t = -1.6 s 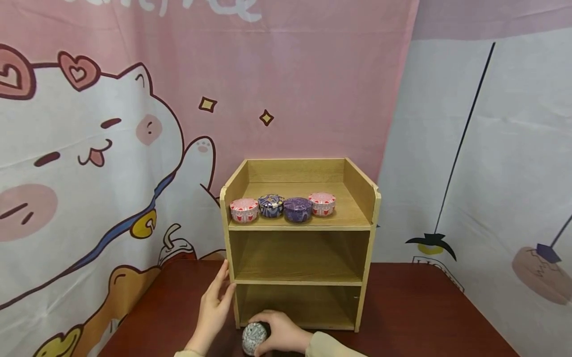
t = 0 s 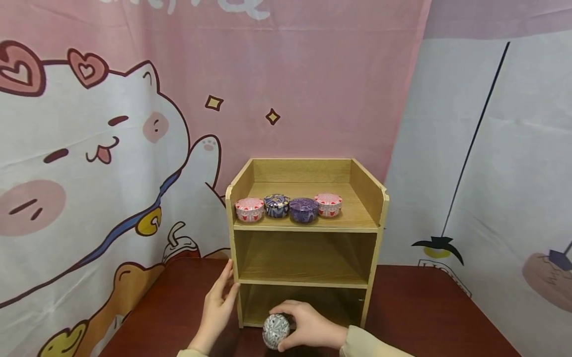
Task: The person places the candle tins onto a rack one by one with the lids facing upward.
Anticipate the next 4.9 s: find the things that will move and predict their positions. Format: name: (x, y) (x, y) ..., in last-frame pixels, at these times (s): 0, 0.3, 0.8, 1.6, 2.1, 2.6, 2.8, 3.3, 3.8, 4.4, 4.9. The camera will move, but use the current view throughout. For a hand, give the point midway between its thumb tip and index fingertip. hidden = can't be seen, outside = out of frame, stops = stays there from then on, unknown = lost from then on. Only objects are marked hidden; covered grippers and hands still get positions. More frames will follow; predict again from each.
gray and white patterned candle tin: (277, 330) (281, 326) (285, 320) (290, 310) (293, 305) (293, 299) (292, 297) (292, 285) (295, 277) (301, 268) (308, 264)
right hand: (278, 333) (282, 329) (287, 322) (290, 312) (294, 306) (295, 302) (293, 298) (294, 284) (298, 278) (302, 266) (310, 262)

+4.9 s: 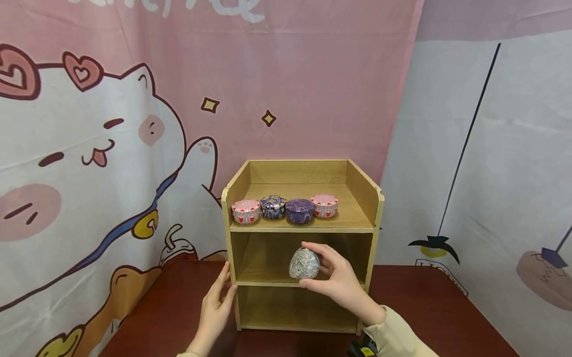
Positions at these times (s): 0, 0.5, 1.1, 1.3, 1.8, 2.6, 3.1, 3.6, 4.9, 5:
gray and white patterned candle tin: (305, 265) (309, 261) (314, 260) (317, 257) (327, 249) (354, 225) (355, 221) (353, 220) (352, 216) (353, 215)
right hand: (306, 263) (313, 261) (320, 259) (322, 256) (334, 248) (361, 225) (358, 223) (356, 222) stops

